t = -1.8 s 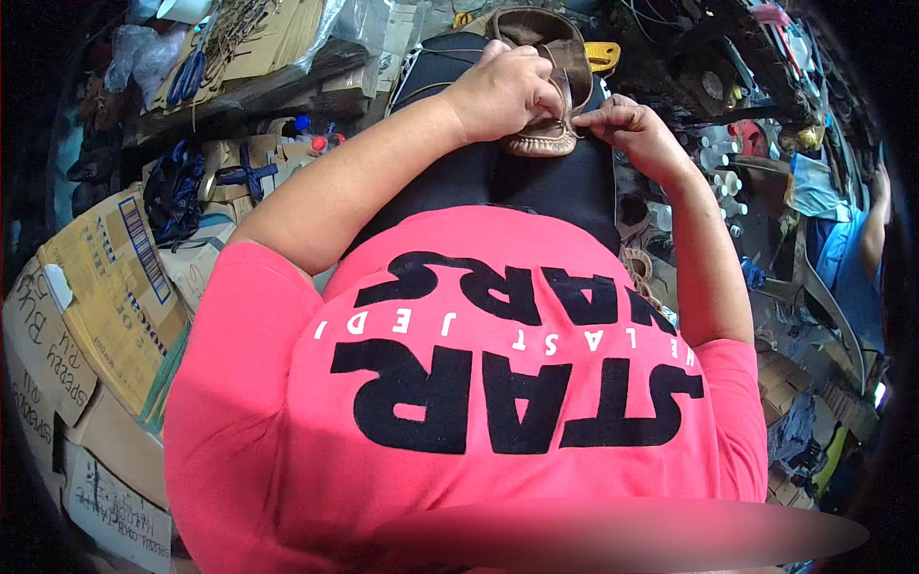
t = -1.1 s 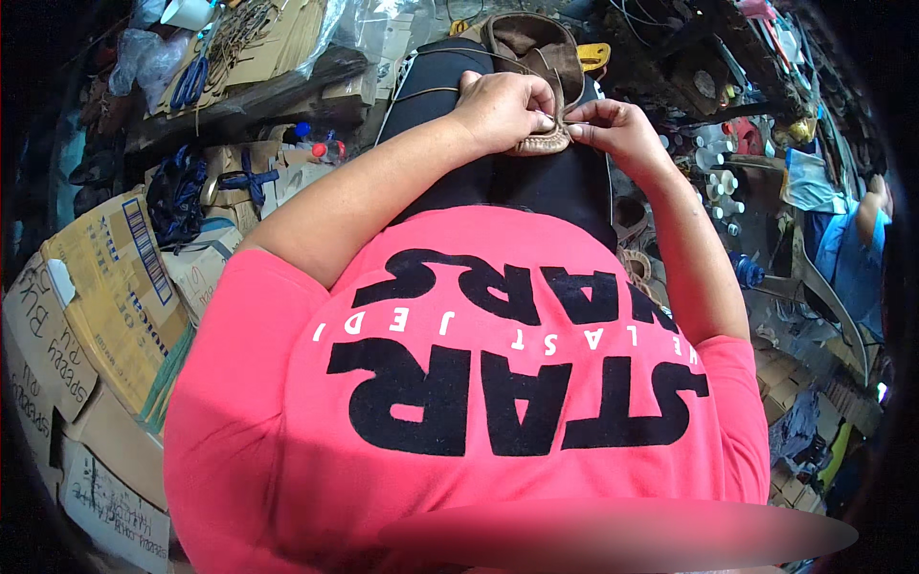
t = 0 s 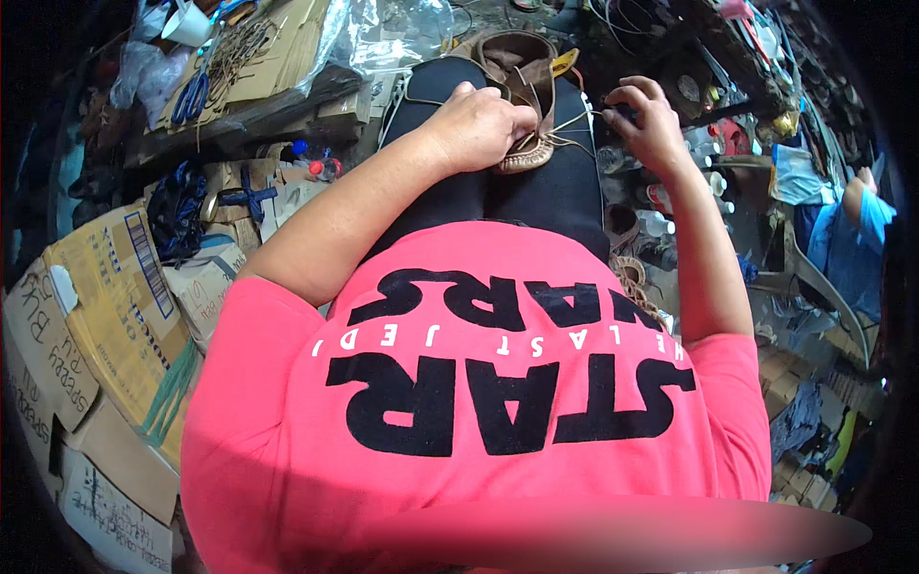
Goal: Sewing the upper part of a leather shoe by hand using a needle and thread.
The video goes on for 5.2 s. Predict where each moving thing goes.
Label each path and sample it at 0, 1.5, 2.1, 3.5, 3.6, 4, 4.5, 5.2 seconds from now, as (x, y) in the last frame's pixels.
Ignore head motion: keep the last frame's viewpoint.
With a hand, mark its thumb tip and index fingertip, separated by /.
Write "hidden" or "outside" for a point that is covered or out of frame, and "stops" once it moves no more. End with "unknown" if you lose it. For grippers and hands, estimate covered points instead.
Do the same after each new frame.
tan waxed thread: (563, 132) (512, 120) (541, 130) (536, 125) (528, 120) (538, 125) (536, 134) (557, 142)
metal sewing needle: (600, 112) hidden (558, 127) (540, 127) (509, 77) (497, 61) hidden hidden
left hand: (517, 132)/(519, 131) (221, 128)/(209, 123) (539, 125)/(540, 113) (525, 112)/(530, 92) (510, 134)/(510, 112) (497, 67)/(480, 94) (425, 48)/(409, 96) (556, 94)/(522, 75)
right hand: (612, 113)/(617, 105) (721, 214)/(716, 208) (575, 128)/(567, 120) (558, 138)/(556, 131) (571, 138)/(568, 138) (671, 148)/(655, 137) (630, 170)/(639, 182) (675, 179)/(649, 172)

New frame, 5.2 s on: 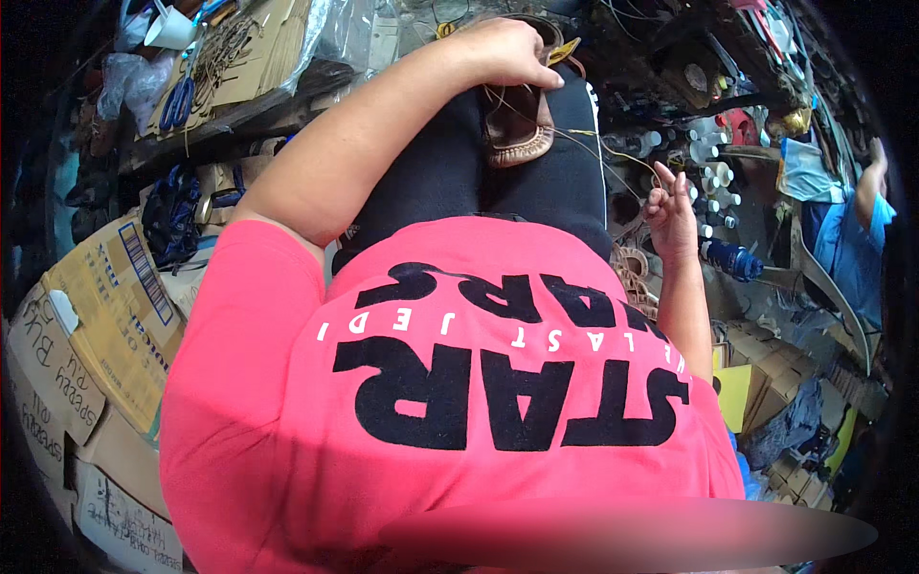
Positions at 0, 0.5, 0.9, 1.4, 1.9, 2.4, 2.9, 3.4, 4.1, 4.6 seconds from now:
tan waxed thread: (560, 132) (555, 147) (552, 144) (550, 137) (551, 134) (550, 131) (554, 133) (544, 129) (537, 124) (538, 124)
left hand: (558, 85)/(522, 63) (553, 113)/(546, 101) (560, 116)/(550, 104) (554, 117)/(553, 109) (552, 116)/(569, 115) (547, 117)/(569, 116) (549, 128)/(567, 119) (537, 103)/(559, 94) (500, 122)/(513, 115) (504, 126)/(516, 122)
right hand: (682, 175)/(655, 166) (574, 124)/(583, 129) (575, 168)/(597, 171) (595, 153)/(580, 137) (593, 143)/(580, 130) (589, 147)/(577, 131) (591, 142)/(575, 128) (569, 138)/(562, 125) (590, 139)/(560, 124) (586, 135)/(559, 124)

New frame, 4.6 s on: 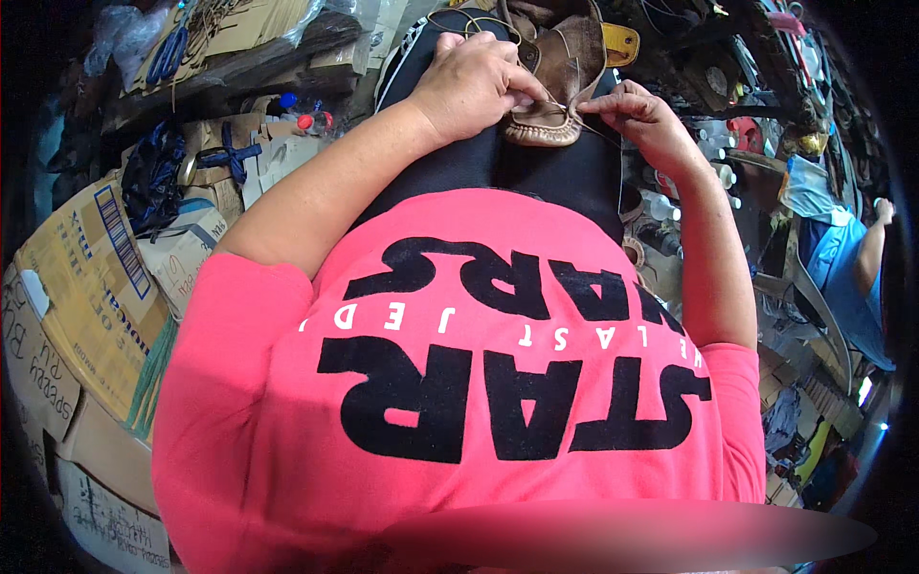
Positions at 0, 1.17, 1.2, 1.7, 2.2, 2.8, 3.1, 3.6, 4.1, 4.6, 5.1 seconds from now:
tan waxed thread: (560, 103) (573, 84) (573, 83) (588, 112) (578, 117) (565, 102) (568, 106) (545, 101) (554, 106) (548, 117) (547, 108)
metal sewing needle: (559, 105) (570, 113) (571, 114) (604, 113) (594, 110) (674, 76) (652, 83) (615, 96) (581, 109) (577, 113) (568, 92)
metal sewing needle: (574, 108) (560, 110) (561, 111) hidden hidden (469, 57) hidden hidden hidden hidden hidden
left hand: (525, 100)/(537, 98) (555, 112)/(556, 102) (557, 114)/(559, 105) (553, 101)/(553, 99) (543, 107)/(547, 108) (484, 77)/(484, 76) (526, 158)/(512, 156) (390, 74)/(394, 50) (558, 98)/(569, 80) (561, 111)/(573, 108) (548, 96)/(568, 86)
right hand: (607, 121)/(581, 106) (580, 115)/(580, 110) (579, 117)/(580, 114) (613, 144)/(616, 138) (612, 114)/(609, 105) (695, 83)/(682, 79) (621, 131)/(612, 144) (670, 181)/(669, 173) (599, 112)/(591, 103) (593, 133)/(588, 118) (596, 120)/(585, 114)

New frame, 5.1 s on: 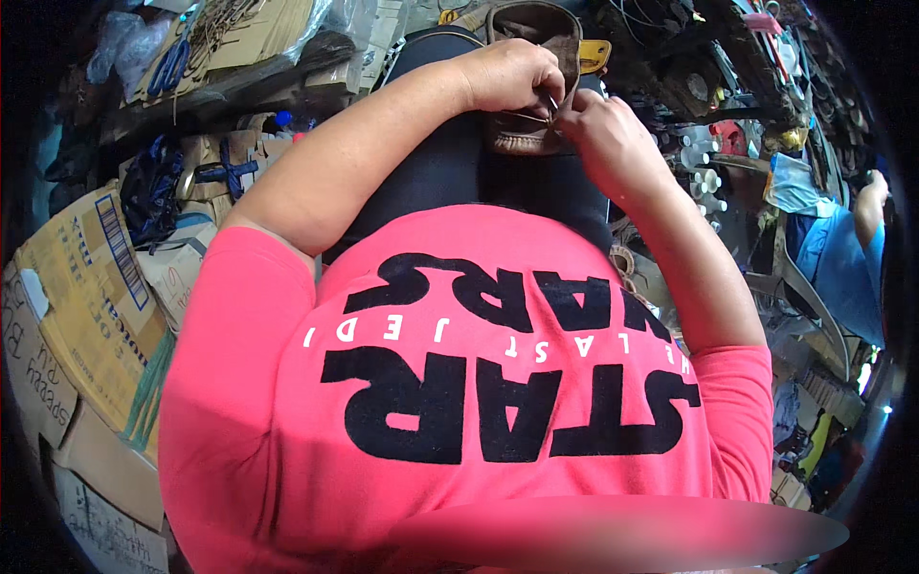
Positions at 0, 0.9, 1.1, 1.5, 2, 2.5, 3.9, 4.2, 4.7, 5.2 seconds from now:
tan waxed thread: (534, 121) (543, 116) (569, 106) (539, 114) (534, 121) (534, 109) (562, 128) (557, 124) (545, 119) (546, 118)
metal sewing needle: hidden hidden hidden hidden hidden hidden hidden (603, 134) (580, 123) (575, 125)
left hand: (534, 109)/(554, 99) (460, 77)/(459, 70) (551, 60)/(561, 71) (480, 19)/(465, 69) (448, 30)/(431, 79) (520, 33)/(513, 9) (586, 114)/(576, 96) (575, 107)/(574, 97) (562, 110)/(576, 107) (555, 121)/(577, 112)
right hand: (581, 130)/(570, 124) (598, 118)/(606, 115) (653, 79)/(623, 69) (627, 87)/(626, 128) (644, 100)/(646, 140) (633, 211)/(633, 189) (588, 152)/(601, 157) (623, 161)/(620, 149) (604, 140)/(592, 126) (602, 140)/(584, 123)

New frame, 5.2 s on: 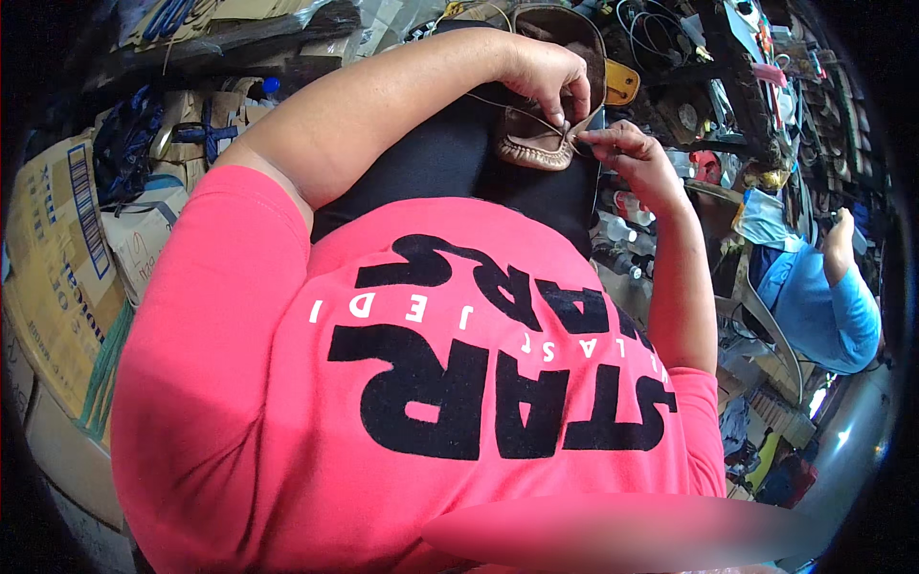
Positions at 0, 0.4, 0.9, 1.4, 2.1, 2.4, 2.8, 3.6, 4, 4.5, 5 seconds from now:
tan waxed thread: (546, 125) (544, 123) (542, 121) (551, 127) (553, 125) (556, 125) (555, 122) (572, 139) (574, 137) (552, 125) (547, 123)
metal sewing needle: hidden hidden (551, 102) (548, 125) (553, 129) (559, 132) (561, 132) (589, 140) (594, 138) (637, 141) (616, 134)
metal sewing needle: (573, 136) (573, 136) (559, 131) (562, 133) (563, 132) (565, 132) (548, 124) hidden hidden hidden hidden
left hand: (554, 130)/(576, 125) (552, 131)/(576, 123) (501, 99)/(539, 98) (514, 112)/(537, 114) (526, 116)/(540, 120) (528, 116)/(542, 115) (538, 126)/(540, 116) (542, 120)/(545, 118) (538, 126)/(537, 125) (443, 74)/(444, 71) (369, 67)/(368, 55)
right hand: (597, 156)/(582, 137) (592, 156)/(581, 138) (578, 164)/(568, 146) (590, 150)/(570, 134) (581, 147)/(564, 130) (583, 155)/(572, 133) (569, 146)/(564, 129) (598, 177)/(602, 174) (615, 129)/(619, 120) (650, 156)/(647, 153) (645, 183)/(641, 172)

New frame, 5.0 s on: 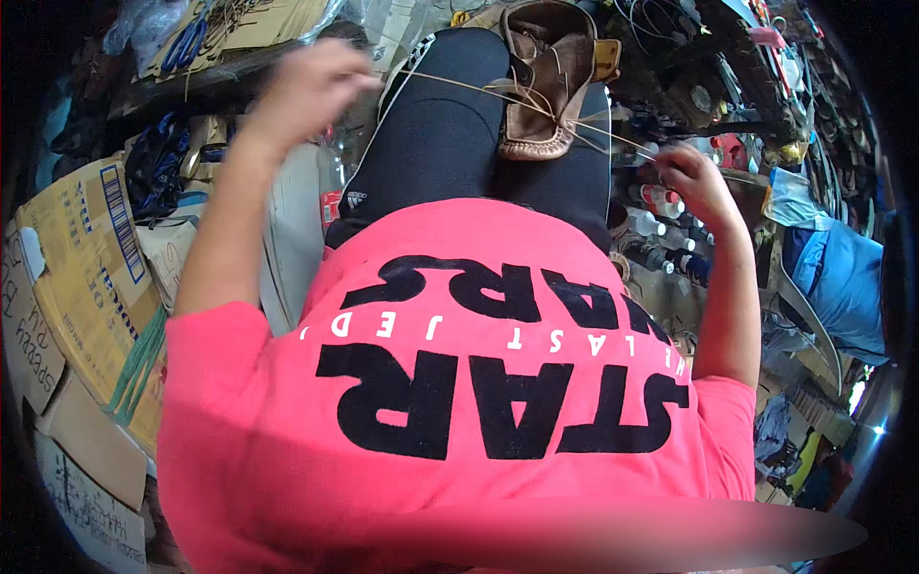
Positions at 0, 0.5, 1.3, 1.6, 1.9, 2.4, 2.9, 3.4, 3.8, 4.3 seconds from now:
tan waxed thread: (549, 115) (565, 122) (550, 121) (544, 121) (552, 129) (534, 115) (550, 120) (551, 121) (539, 123) (575, 132)
metal sewing needle: (622, 119) (595, 114) (573, 124) (568, 126) (567, 130) (552, 114) hidden hidden hidden hidden
left hand: (367, 83)/(366, 72) (543, 101)/(549, 78) (561, 123)/(561, 114) (555, 123)/(567, 118) (544, 127)/(566, 123) (539, 106)/(553, 99) (454, 139)/(461, 117) (488, 18)/(463, 68) (438, 22)/(419, 62) (576, 95)/(555, 78)
right hand: (661, 167)/(656, 157) (616, 124)/(609, 113) (591, 135)/(585, 124) (590, 141)/(580, 129) (594, 148)/(580, 137) (588, 129)/(567, 122) (668, 148)/(648, 152) (616, 156)/(626, 171) (622, 175)/(626, 183) (605, 123)/(610, 116)

